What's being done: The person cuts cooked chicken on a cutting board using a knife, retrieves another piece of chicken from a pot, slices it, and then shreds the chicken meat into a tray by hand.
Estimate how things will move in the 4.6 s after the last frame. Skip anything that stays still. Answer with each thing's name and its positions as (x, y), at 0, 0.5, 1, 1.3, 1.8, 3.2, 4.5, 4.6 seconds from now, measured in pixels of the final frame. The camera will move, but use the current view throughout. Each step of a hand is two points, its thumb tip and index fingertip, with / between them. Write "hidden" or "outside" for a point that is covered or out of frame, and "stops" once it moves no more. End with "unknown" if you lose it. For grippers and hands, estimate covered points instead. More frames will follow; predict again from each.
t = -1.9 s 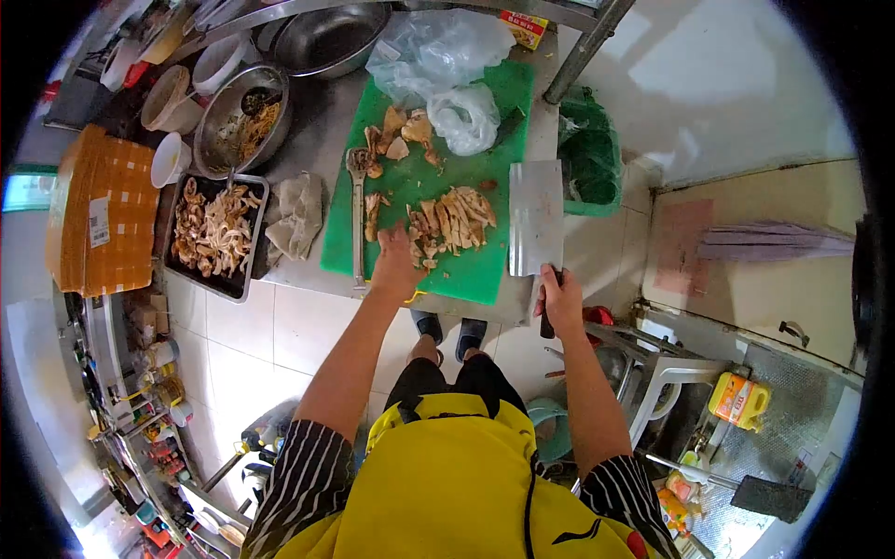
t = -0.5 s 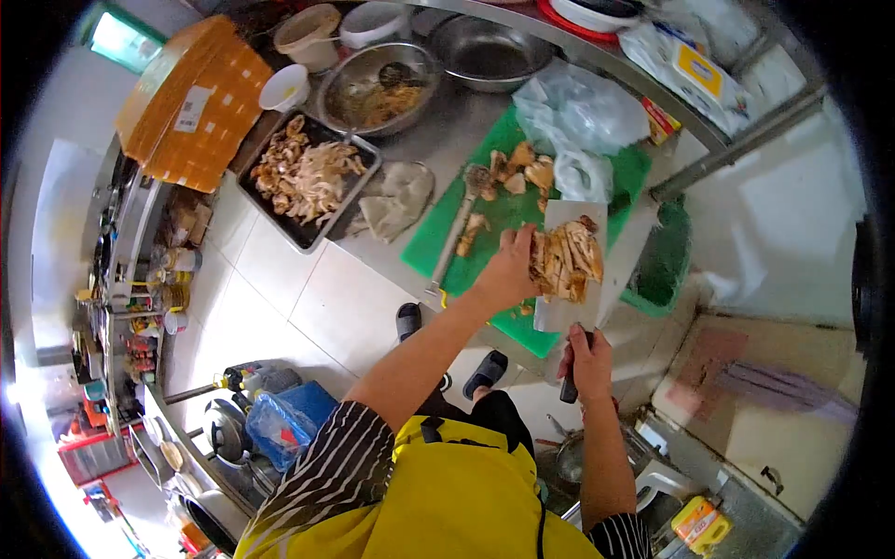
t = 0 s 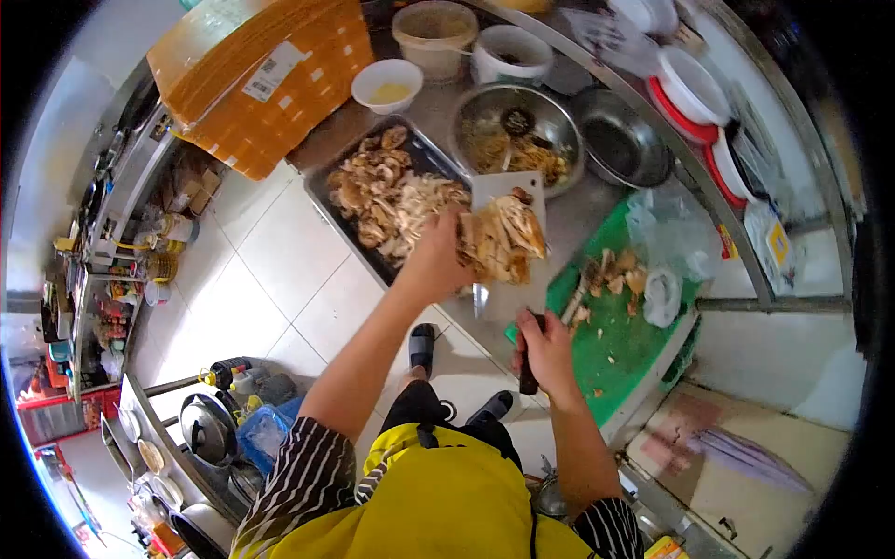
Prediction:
steel cleaver with black handle: (510, 259) (393, 166) (411, 144) (470, 165) (627, 416) (598, 356) (553, 251) (602, 301)
pile of sliced chicken: (503, 238) (382, 169) (389, 185) stops
left hand: (482, 282)/(459, 209) (375, 200)/(348, 162) (364, 198)/(338, 167) (362, 208)/(346, 185) (565, 390)/(580, 360) (583, 340)/(598, 323) (374, 164)/(373, 150) (368, 169)/(365, 154)
right hand: (522, 314)/(525, 328) (400, 199)/(415, 214) (425, 187)/(444, 191) (485, 239)/(494, 253) (608, 450)/(599, 454) (579, 404)/(571, 411) (534, 321)/(540, 327) (573, 359)/(576, 365)

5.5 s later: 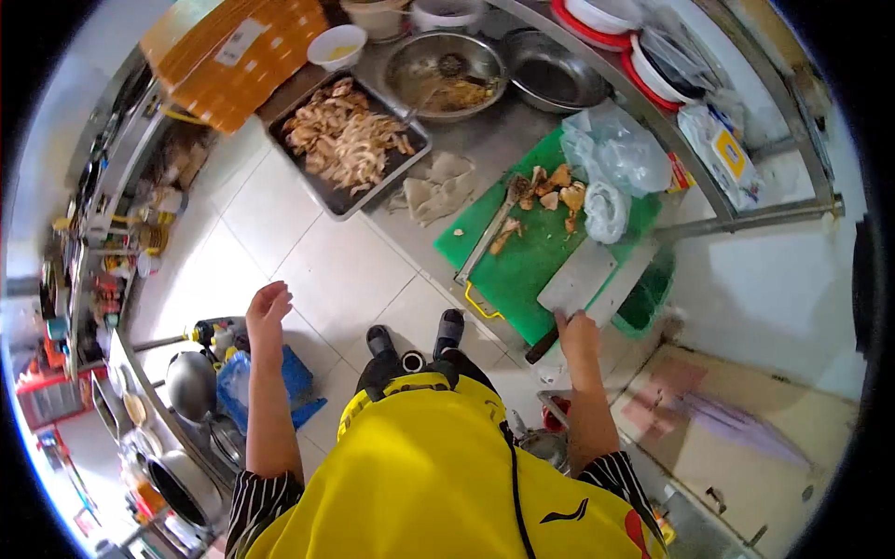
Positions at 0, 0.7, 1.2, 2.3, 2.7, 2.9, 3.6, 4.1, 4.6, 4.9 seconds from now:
golden cooked chicken piece: hidden hidden hidden (203, 495) (203, 495) (203, 495) (203, 494) (193, 493) (177, 507) (150, 509)
left hand: (283, 293)/(283, 284) (247, 410)/(248, 405) (223, 417)/(224, 412) (197, 499)/(196, 497) (186, 513)/(188, 515) (192, 504)/(196, 508) (198, 489)/(202, 502) (182, 491)/(189, 489) (173, 513)/(174, 501) (152, 520)/(145, 502)
right hand: (556, 313)/(566, 320) (456, 213)/(456, 209) (326, 141)/(328, 133) (226, 275)/(238, 270) (238, 391)/(242, 386) (253, 385)/(258, 383) (271, 381)/(279, 371) (273, 385)/(279, 376) (270, 396)/(274, 392) (283, 394)/(287, 387)

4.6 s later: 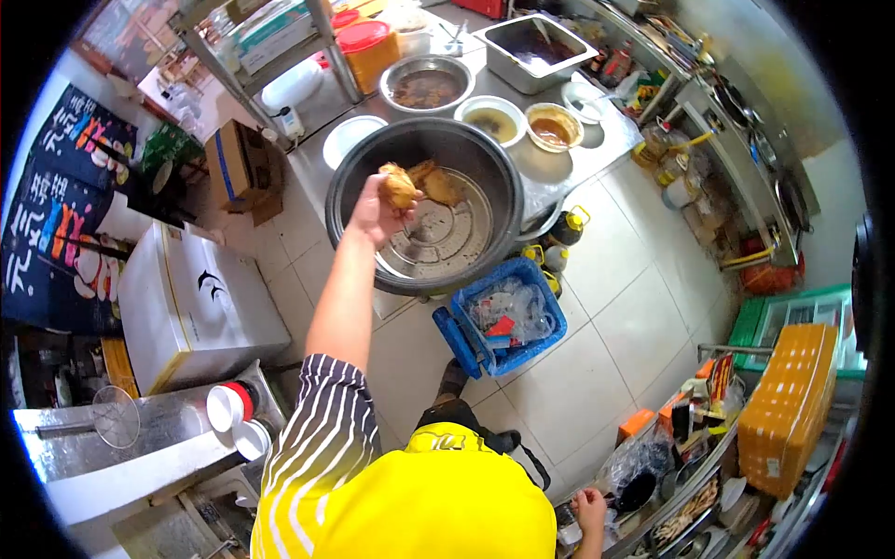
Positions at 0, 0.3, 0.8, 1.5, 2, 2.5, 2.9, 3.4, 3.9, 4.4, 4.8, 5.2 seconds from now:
golden cooked chicken piece: (399, 187) (479, 222) (702, 518) (679, 558) (682, 549) (680, 541) (692, 525) (685, 533) (686, 534) (695, 529) (693, 524) (700, 522)
left hand: (386, 173)/(412, 183) (447, 217)/(500, 209) (701, 529)/(708, 508) (689, 558)/outside (690, 551)/(683, 547) (683, 547)/(679, 541) (692, 528)/(688, 523) (692, 532)/(687, 527) (692, 535)/(685, 532) (697, 535)/(692, 530) (696, 530)/(690, 527) (704, 529)/(698, 523)
right hand: (579, 492)/(580, 493) (579, 509)/(581, 508) outside outside outside/(676, 555) (676, 550)/(671, 546) (685, 530)/(678, 530) (683, 533)/(678, 532) (682, 534)/(676, 536) (691, 541)/(688, 537) (688, 536)/(683, 535) (676, 539)/(671, 536)

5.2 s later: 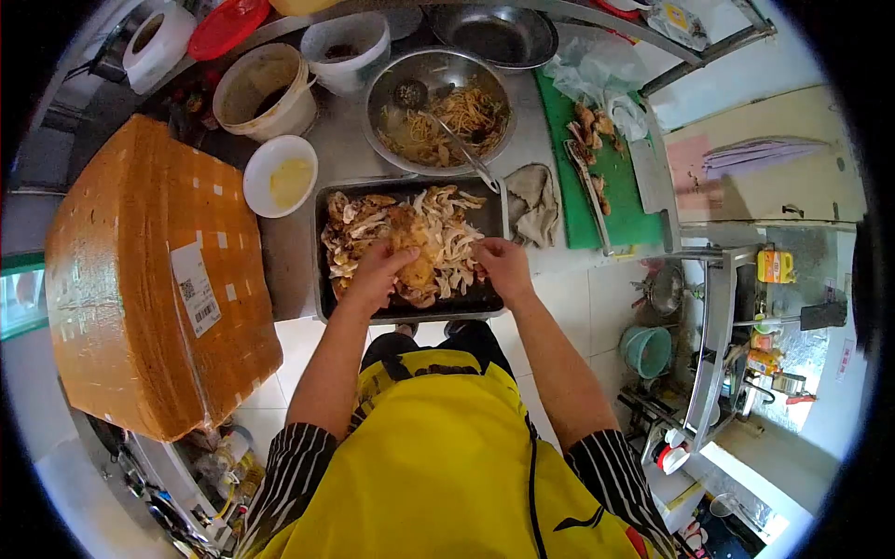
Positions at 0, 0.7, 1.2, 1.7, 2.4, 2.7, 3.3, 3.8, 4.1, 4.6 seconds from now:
golden cooked chicken piece: (413, 254) (431, 263) (424, 253) (433, 251) (437, 253) (436, 257) (430, 252) (440, 260) (423, 248) (434, 254)
left hand: (418, 248)/(413, 244) (433, 260)/(433, 252) (422, 242)/(424, 237) (434, 245)/(438, 240) (439, 245)/(439, 238) (442, 251)/(439, 244) (433, 247)/(432, 240) (446, 255)/(444, 247) (426, 242)/(427, 234) (440, 251)/(439, 242)
right hand: (474, 250)/(473, 249) (453, 261)/(459, 255) (473, 253)/(480, 243) (457, 248)/(458, 244) (451, 249)/(459, 239) (453, 250)/(463, 240) (473, 244)/(479, 235) (457, 248)/(464, 240) (481, 241)/(483, 236) (451, 252)/(457, 243)

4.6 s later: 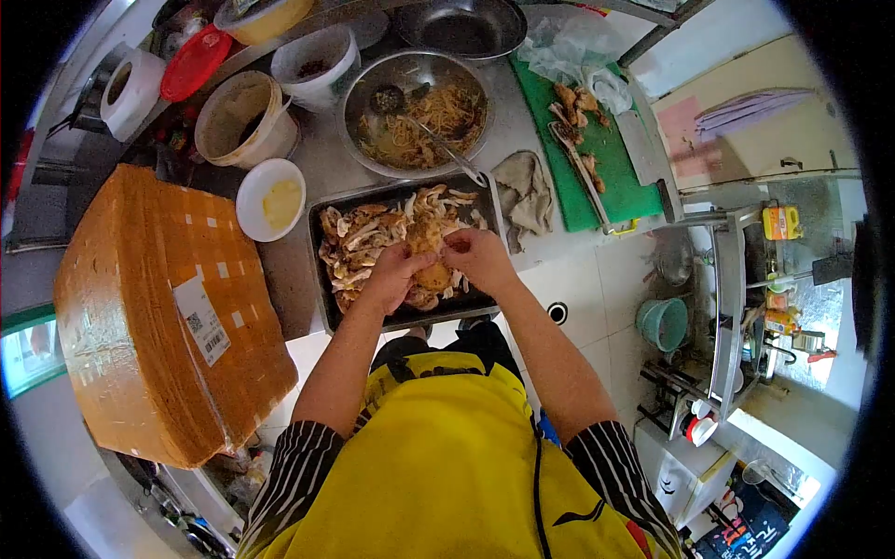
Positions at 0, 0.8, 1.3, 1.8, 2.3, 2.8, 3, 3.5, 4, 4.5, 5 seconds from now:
golden cooked chicken piece: (428, 257) (424, 245) (426, 249) (438, 251) (424, 253) (438, 246) (430, 245) (439, 235) (428, 242) (447, 242) (454, 222)
left hand: (433, 253)/(432, 244) (430, 243)/(424, 234) (428, 243)/(427, 236) (446, 254)/(441, 238) (428, 240)/(424, 228) (451, 244)/(447, 232) (445, 241)/(438, 231) (457, 233)/(449, 224) (445, 228)/(438, 221) (453, 229)/(433, 214) (443, 223)/(439, 204)
right hand: (444, 253)/(450, 243) (448, 261)/(449, 251) (468, 250)/(466, 244) (453, 242)/(460, 230) (474, 232)/(467, 231) (461, 244)/(466, 238) (474, 237)/(477, 234) (467, 242)/(470, 241) (474, 242)/(472, 243) (460, 254)/(468, 249) (467, 255)/(472, 250)

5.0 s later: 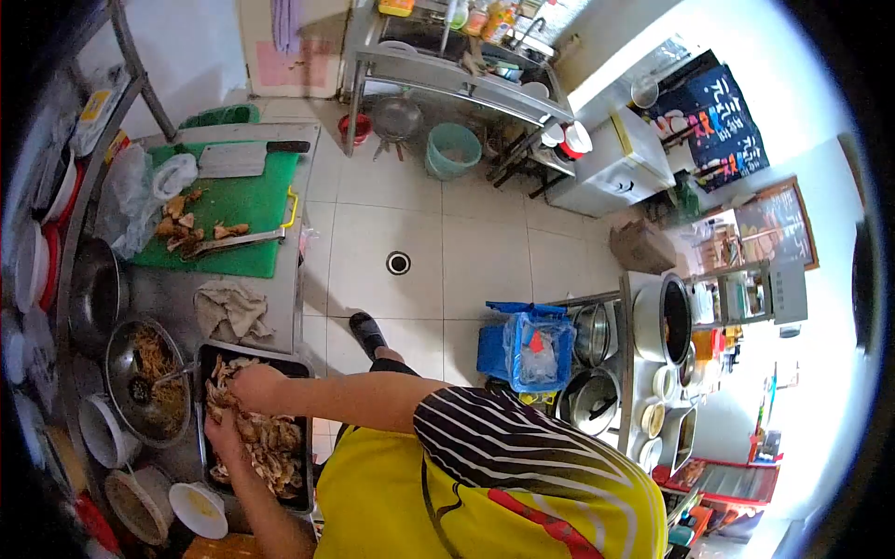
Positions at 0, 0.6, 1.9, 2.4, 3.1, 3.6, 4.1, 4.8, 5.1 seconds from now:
golden cooked chicken piece: (224, 398) (228, 403) (230, 419) (232, 431) (235, 425) (240, 427) (239, 415) (229, 416) (226, 414)
left hand: (224, 406)/(213, 397) (220, 400)/(216, 394) (230, 409)/(227, 406) (215, 417)/(216, 413) (224, 421)/(223, 412) (221, 425)/(220, 413) (244, 418)/(226, 408) (232, 413)/(228, 409) (227, 415)/(226, 410)
right hand: (248, 402)/(248, 392) (244, 404)/(247, 394) (234, 407)/(235, 401) (232, 402)/(230, 392) (238, 423)/(238, 413) (231, 400)/(228, 391) (235, 407)/(229, 393) stops

